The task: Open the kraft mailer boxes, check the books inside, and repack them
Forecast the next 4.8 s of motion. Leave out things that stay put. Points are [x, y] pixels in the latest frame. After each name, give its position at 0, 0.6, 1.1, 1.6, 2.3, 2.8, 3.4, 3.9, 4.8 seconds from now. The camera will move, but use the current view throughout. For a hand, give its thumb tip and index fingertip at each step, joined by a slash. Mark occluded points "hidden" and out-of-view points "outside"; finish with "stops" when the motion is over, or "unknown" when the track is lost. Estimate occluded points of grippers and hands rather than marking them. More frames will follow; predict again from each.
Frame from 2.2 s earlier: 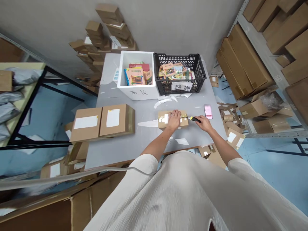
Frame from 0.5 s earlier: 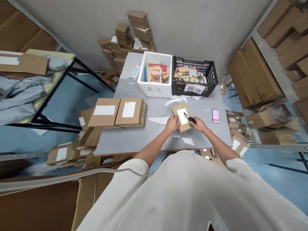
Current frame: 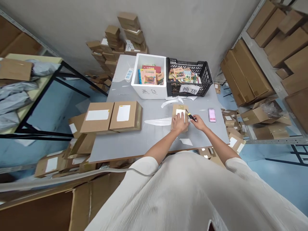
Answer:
small kraft cardboard box: [180, 117] [175, 120] stops
black and yellow utility knife: [191, 116] [193, 120] [195, 117] [193, 117] [195, 120] [198, 119] [195, 121] [197, 120] [197, 118]
left hand: [187, 122]/[182, 113] [178, 127]/[183, 117] [179, 127]/[183, 120] [179, 128]/[184, 120] [178, 128]/[183, 120] [181, 125]/[183, 114] [180, 120]/[183, 113] [181, 120]/[182, 113] [175, 126]/[176, 118]
right hand: [190, 119]/[191, 118] [189, 119]/[191, 120] [195, 118]/[196, 121] [196, 118]/[195, 118] [196, 122]/[196, 124] [198, 120]/[199, 121] [196, 124]/[194, 120] [197, 123]/[196, 119] [196, 120]/[196, 119]

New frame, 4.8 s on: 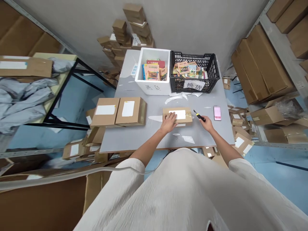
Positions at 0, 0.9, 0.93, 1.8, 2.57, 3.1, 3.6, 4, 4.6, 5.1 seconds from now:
black and yellow utility knife: [200, 117] [205, 124] [205, 124] [206, 132] stops
left hand: [177, 124]/[178, 115] [175, 107]/[176, 105] [175, 107]/[176, 105] [177, 110]/[176, 107] [172, 118]/[172, 107] [172, 118]/[169, 102] [170, 117]/[167, 106] [168, 116]/[168, 118] [169, 130]/[173, 122] [165, 128]/[164, 118]
right hand: [199, 118]/[200, 117] [203, 127]/[206, 127] [203, 127]/[206, 127] [191, 110]/[191, 108] [190, 116]/[192, 110] [189, 113]/[191, 105] [187, 110]/[187, 107] [186, 109]/[186, 108] [186, 116]/[186, 108] [182, 117]/[186, 108]

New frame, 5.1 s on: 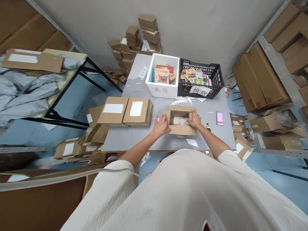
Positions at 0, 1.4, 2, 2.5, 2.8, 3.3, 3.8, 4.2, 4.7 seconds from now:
translucent white wrapping sheet: [180, 121] [178, 121] [175, 122] [174, 122] [176, 122] [187, 115] [212, 112] [206, 121] [205, 121]
small peach picture book: hidden hidden hidden hidden hidden [188, 117] [209, 114] [202, 123] [201, 123]
left hand: [171, 129]/[170, 120] [175, 131]/[176, 112] stops
right hand: [187, 120]/[191, 111] [188, 120]/[184, 118] [181, 126]/[179, 127] [181, 126]/[180, 127] [181, 125]/[180, 126] [192, 113]/[190, 112] [211, 116]/[214, 119] [203, 125]/[204, 126] [203, 126]/[202, 126]

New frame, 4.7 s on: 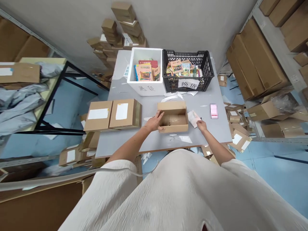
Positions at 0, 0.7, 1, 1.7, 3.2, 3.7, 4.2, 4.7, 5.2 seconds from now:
small kraft cardboard box: [173, 118] [173, 119] [171, 117] [162, 102] [156, 102] stops
translucent white wrapping sheet: [193, 118] [179, 120] [179, 120] [179, 120] [192, 118] [191, 117] [189, 116] [186, 119] [188, 121]
small peach picture book: [194, 118] hidden hidden hidden [193, 119] [190, 118] [190, 117] [188, 120] [188, 121]
left hand: [164, 129]/[164, 112] [167, 131]/[168, 123] [165, 129]/[167, 128] [154, 116]/[158, 114] [182, 120]/[187, 118] [183, 131]/[186, 128] stops
right hand: [196, 122]/[196, 121] [186, 121]/[185, 118] [187, 122]/[185, 118] [180, 109]/[177, 103] [198, 122]/[197, 120] [189, 127]/[192, 121] [191, 124]/[191, 123] [191, 122]/[190, 123] [189, 126]/[191, 124]

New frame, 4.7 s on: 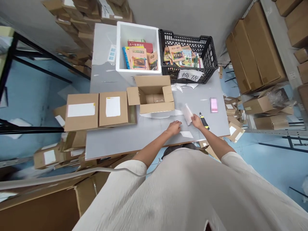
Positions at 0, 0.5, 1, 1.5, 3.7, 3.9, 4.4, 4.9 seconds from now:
small peach picture book: [188, 114] [187, 115] [188, 114] [188, 114] [175, 117] [179, 118] [198, 114] [198, 114]
left hand: [179, 128]/[182, 125] [181, 128]/[183, 124] [185, 127]/[186, 124] [187, 126]/[189, 122] [173, 131]/[174, 125] [173, 131]/[175, 125] [176, 129]/[175, 123] [192, 119]/[189, 115]
right hand: [191, 117]/[189, 117] [188, 121]/[190, 118] [200, 116]/[198, 116] [195, 115]/[192, 113] [181, 122]/[181, 121] [185, 120]/[183, 119] [202, 118]/[202, 116] [200, 119]/[198, 118]

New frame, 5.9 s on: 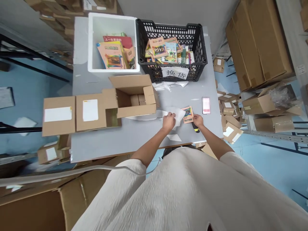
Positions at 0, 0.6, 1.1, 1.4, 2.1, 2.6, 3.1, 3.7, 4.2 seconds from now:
translucent white wrapping sheet: [177, 116] [166, 103] [133, 93] [132, 96] [127, 98] [129, 98] stops
small peach picture book: [188, 115] [180, 118] [180, 118] [180, 118] [180, 118] [186, 116] [186, 115] [183, 119] [181, 122]
left hand: [173, 119]/[176, 117] [164, 109]/[169, 107] [140, 103]/[142, 101] [135, 102]/[138, 100] [149, 102]/[154, 99] [179, 121]/[183, 117] [184, 128]/[186, 121] [177, 118]/[179, 115] [175, 124]/[176, 122]
right hand: [194, 118]/[192, 116] [171, 109]/[169, 103] [145, 101]/[142, 101] [145, 104]/[141, 97] [169, 107]/[166, 103] [193, 119]/[192, 116] [193, 121]/[192, 117] [187, 115]/[183, 114] [186, 123]/[185, 122]

